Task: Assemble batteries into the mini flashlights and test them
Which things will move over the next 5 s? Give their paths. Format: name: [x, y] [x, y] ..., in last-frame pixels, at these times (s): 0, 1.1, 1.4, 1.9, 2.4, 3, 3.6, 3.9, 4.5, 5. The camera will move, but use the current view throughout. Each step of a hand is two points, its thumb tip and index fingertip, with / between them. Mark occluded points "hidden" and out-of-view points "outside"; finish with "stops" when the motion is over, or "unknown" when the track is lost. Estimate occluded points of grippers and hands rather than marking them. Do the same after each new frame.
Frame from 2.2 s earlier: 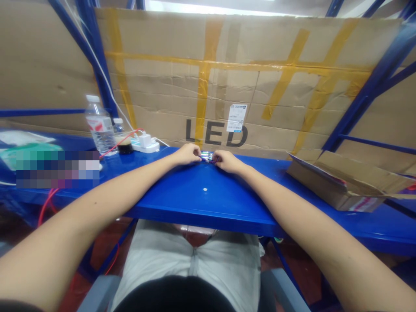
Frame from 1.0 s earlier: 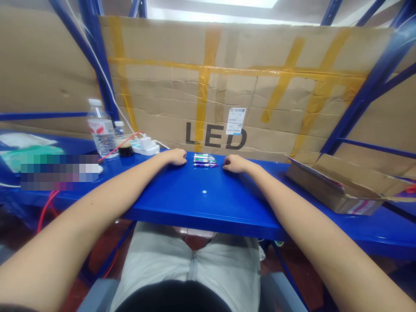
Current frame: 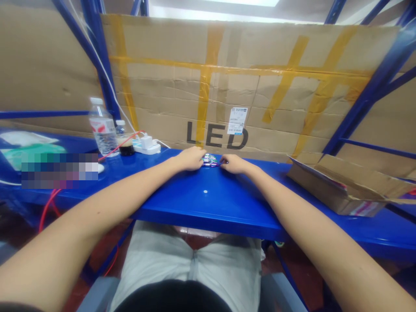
left hand: [202, 161]/[202, 159] [210, 164]/[211, 166] [209, 162]/[212, 165] [210, 161]/[209, 164] [210, 162]/[209, 163] [199, 165]/[205, 169] [199, 164]/[201, 168] [197, 163]/[201, 167] [194, 160]/[194, 160] [194, 160]/[192, 162]
right hand: [223, 166]/[220, 165] [215, 167]/[216, 170] [214, 165]/[212, 168] [214, 162]/[214, 166] [217, 159]/[215, 163] [219, 165]/[219, 168] [219, 166]/[219, 170] [219, 166]/[219, 170] [218, 167]/[218, 170] [216, 167]/[216, 171]

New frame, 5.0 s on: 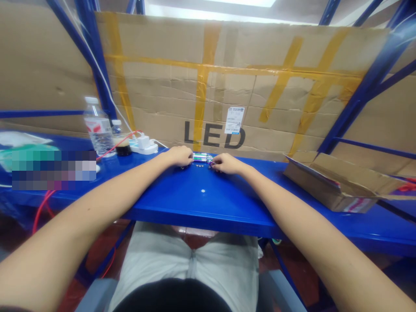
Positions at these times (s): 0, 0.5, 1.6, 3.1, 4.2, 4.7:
purple pen-shaped flashlight: [213, 163] [210, 161] [206, 163] [219, 171] stops
left hand: [191, 160]/[189, 162] [209, 164]/[207, 159] [202, 167]/[201, 167] [209, 168]/[211, 168] [188, 168]/[194, 164] [193, 159]/[194, 160]
right hand: [213, 167]/[214, 170] [207, 163]/[210, 164] [211, 167]/[206, 168] [223, 173]/[223, 172] [218, 166]/[219, 168] [220, 161]/[222, 165]

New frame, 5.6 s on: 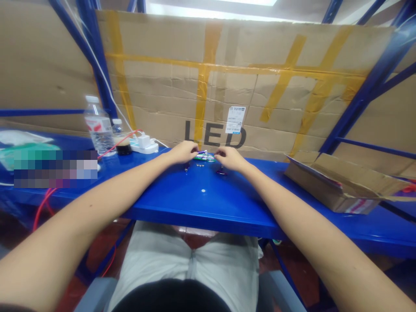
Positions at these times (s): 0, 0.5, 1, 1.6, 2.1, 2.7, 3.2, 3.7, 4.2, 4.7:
purple pen-shaped flashlight: [207, 153] [210, 150] [212, 152] [215, 152] [219, 154] stops
left hand: [197, 154]/[198, 155] [207, 150]/[208, 150] [209, 153]/[210, 155] [208, 151]/[210, 156] [199, 158]/[203, 161] [197, 160]/[201, 164] [195, 160]/[198, 162] [193, 158]/[196, 161] [182, 164]/[180, 164] [189, 167]/[185, 165]
right hand: [216, 156]/[214, 156] [208, 157]/[212, 158] [211, 152]/[216, 159] [217, 151]/[216, 157] [217, 156]/[217, 162] stops

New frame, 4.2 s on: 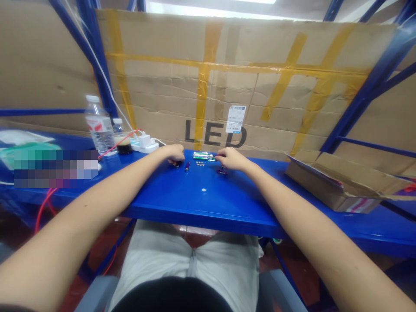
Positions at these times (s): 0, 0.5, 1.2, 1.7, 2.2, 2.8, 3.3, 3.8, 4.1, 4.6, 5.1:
purple pen-shaped flashlight: [220, 155] [219, 155] [212, 154] [210, 152] [210, 152] [209, 150] [212, 151] [209, 150] [213, 155] [207, 161] [205, 166]
left hand: [182, 163]/[180, 164] [189, 166]/[185, 164] [210, 156]/[210, 155] [207, 151]/[205, 154] [207, 151]/[205, 153] [209, 150]/[207, 152] [211, 152]/[209, 154] [207, 148]/[206, 150] [206, 153]/[205, 153] [200, 165]/[200, 163] [199, 167]/[200, 165]
right hand: [217, 158]/[219, 164] [215, 158]/[218, 164] [211, 158]/[213, 161] [210, 158]/[207, 154] [210, 156]/[206, 157] [210, 152]/[209, 159] [209, 151]/[213, 155] [212, 155]/[207, 154] [213, 157]/[211, 161] [212, 164]/[206, 165] [209, 167]/[204, 171]

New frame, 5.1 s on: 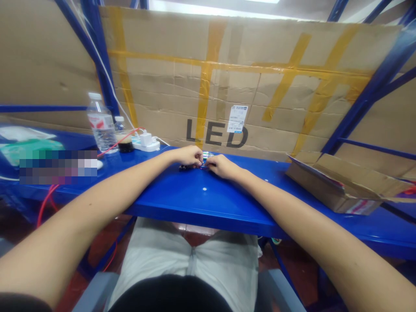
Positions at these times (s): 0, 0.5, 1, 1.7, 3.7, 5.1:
purple pen-shaped flashlight: [206, 165] [208, 164] [222, 152] [228, 170] [224, 170] [224, 170]
green pen-shaped flashlight: [207, 159] [207, 159] [207, 159] [207, 159] [207, 159] [217, 152]
left hand: [200, 166]/[201, 164] [200, 161]/[201, 158] [201, 157]/[205, 155] [217, 165]/[220, 166] [200, 157]/[203, 159] [217, 153]/[216, 153]
right hand: [210, 166]/[205, 170] [209, 164]/[206, 168] [227, 154]/[221, 155] [234, 173]/[236, 173] [228, 157]/[229, 161] [214, 157]/[220, 157]

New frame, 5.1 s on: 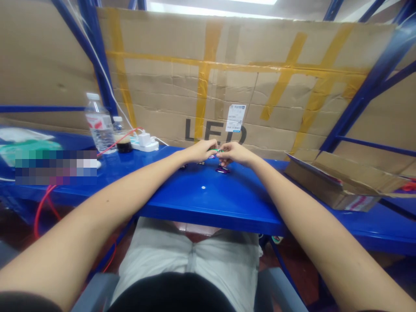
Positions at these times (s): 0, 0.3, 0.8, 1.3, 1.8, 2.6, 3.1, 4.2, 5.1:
green pen-shaped flashlight: [216, 151] [219, 150] [222, 148] [225, 150] [226, 150] [226, 150] [226, 151] [219, 152] [217, 148]
left hand: [216, 152]/[215, 152] [218, 152]/[216, 153] [216, 151]/[216, 155] [201, 157]/[206, 160] [196, 158]/[203, 163] [194, 156]/[200, 159] [180, 161]/[177, 161] [215, 154]/[218, 153] [215, 149]/[216, 148]
right hand: [213, 156]/[219, 156] [216, 155]/[222, 155] [217, 154]/[221, 154] [219, 155]/[222, 155] [221, 155]/[224, 156] [221, 158]/[224, 157] [221, 158]/[223, 158] [217, 159]/[218, 155] [218, 153]/[210, 147]

